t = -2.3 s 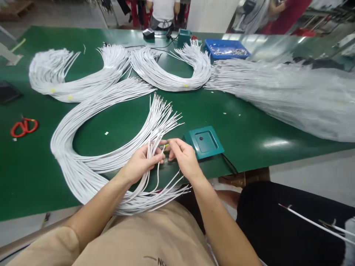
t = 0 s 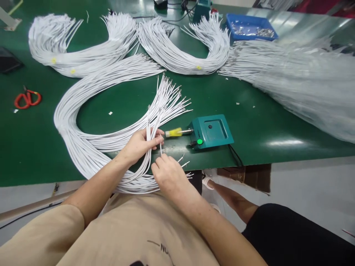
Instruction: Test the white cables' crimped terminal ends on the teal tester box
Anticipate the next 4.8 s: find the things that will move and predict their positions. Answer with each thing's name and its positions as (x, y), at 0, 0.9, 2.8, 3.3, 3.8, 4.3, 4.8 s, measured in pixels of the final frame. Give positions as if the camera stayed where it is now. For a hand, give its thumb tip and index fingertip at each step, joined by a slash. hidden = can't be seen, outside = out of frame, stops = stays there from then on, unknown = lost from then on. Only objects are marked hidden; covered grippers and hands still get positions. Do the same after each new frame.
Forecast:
small bunch of white cables: (150, 148) (154, 156) (156, 161) (154, 161) (153, 161) (150, 153) (150, 150)
left hand: (164, 137)/(164, 134) (172, 146)/(163, 143) unknown
right hand: (157, 169)/(155, 174) (172, 131)/(172, 135) (193, 132)/(164, 140) unknown

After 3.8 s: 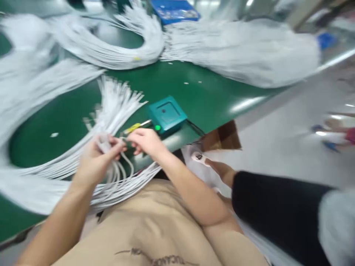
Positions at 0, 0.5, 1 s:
small bunch of white cables: (112, 161) (107, 155) (108, 152)
left hand: (123, 143)/(113, 142) (119, 139)/(116, 131) (121, 136)/(121, 128)
right hand: (125, 135)/(125, 138) (120, 132)/(120, 138) (133, 124)/(132, 124)

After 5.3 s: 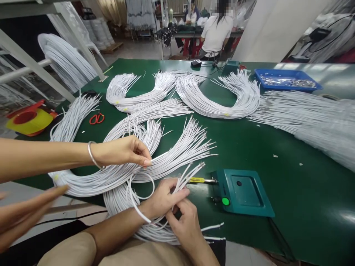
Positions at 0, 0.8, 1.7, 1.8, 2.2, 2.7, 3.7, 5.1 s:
small bunch of white cables: (176, 194) (186, 227) (187, 236) (187, 236) hidden hidden hidden hidden
single white cable: hidden hidden (179, 226) (183, 233) (168, 199) (168, 191) (172, 185) (166, 190)
right hand: (169, 206)/(170, 213) (170, 223)/(168, 226) (203, 229)/(203, 239) (215, 225)/(215, 238) (183, 193)/(182, 188) (190, 183)/(185, 182) (200, 183)/(197, 184) (189, 195)/(185, 195)

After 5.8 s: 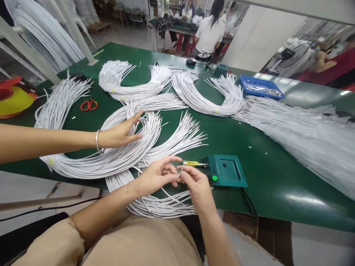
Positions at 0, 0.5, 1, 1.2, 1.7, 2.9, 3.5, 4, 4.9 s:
large white cable bundle with yellow tag: (92, 167) (92, 167) (101, 169) (102, 168) (98, 159) (92, 166) (99, 167) (105, 169) (99, 178)
single white cable: (171, 181) (171, 178) (164, 186) (162, 185) (161, 181) (163, 177) (164, 178) (165, 181) hidden
left hand: (181, 177)/(182, 162) (164, 161)/(168, 152) (137, 134)/(129, 124) (149, 138)/(139, 121) (138, 119)/(127, 99) (129, 115)/(119, 102) (159, 131)/(152, 121) (162, 131)/(161, 122) (180, 152)/(176, 143)
right hand: (180, 170)/(179, 169) (187, 178)/(188, 183) (180, 195)/(181, 199) (177, 194)/(176, 198) (177, 193)/(175, 196) (177, 187)/(172, 191) (178, 188)/(173, 192) (178, 190)/(174, 194) (188, 139)/(184, 140)

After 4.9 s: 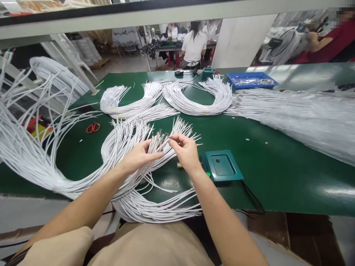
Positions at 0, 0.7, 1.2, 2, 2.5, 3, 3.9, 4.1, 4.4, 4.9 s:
large white cable bundle with yellow tag: (94, 185) (94, 185) (83, 183) (92, 182) stops
single white cable: hidden hidden hidden (157, 172) (161, 178) (163, 177) (168, 173) (167, 174) (166, 174) (157, 170)
left hand: (165, 152)/(163, 146) (160, 147)/(159, 145) (159, 144)/(158, 145) (171, 161)/(177, 151) (174, 168)/(174, 164) (175, 170)/(173, 166) (177, 168)/(175, 163) (177, 168)/(174, 164) (173, 165)/(172, 160) (163, 160)/(164, 156)
right hand: (169, 139)/(167, 141) (175, 144)/(173, 147) (166, 146)/(163, 149) (176, 161)/(177, 160) (176, 167)/(173, 168) (189, 165)/(186, 163) (190, 163)/(187, 165) (190, 162)/(187, 160) (186, 171)/(183, 172) (187, 176)/(184, 178)

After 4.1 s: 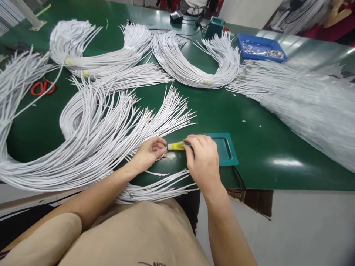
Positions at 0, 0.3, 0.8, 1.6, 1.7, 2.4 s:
single white cable: (157, 157) (155, 158) (144, 157) (146, 170) (147, 173) (151, 173)
left hand: (169, 150)/(165, 145) (164, 149)/(163, 141) (153, 144)/(153, 138) (146, 153)/(152, 145) (156, 168)/(160, 159) (157, 170)/(163, 157)
right hand: (186, 146)/(183, 143) (181, 157)/(177, 157) (182, 163)/(177, 164) (161, 169)/(161, 172) (162, 166)/(161, 170) (157, 167)/(162, 170)

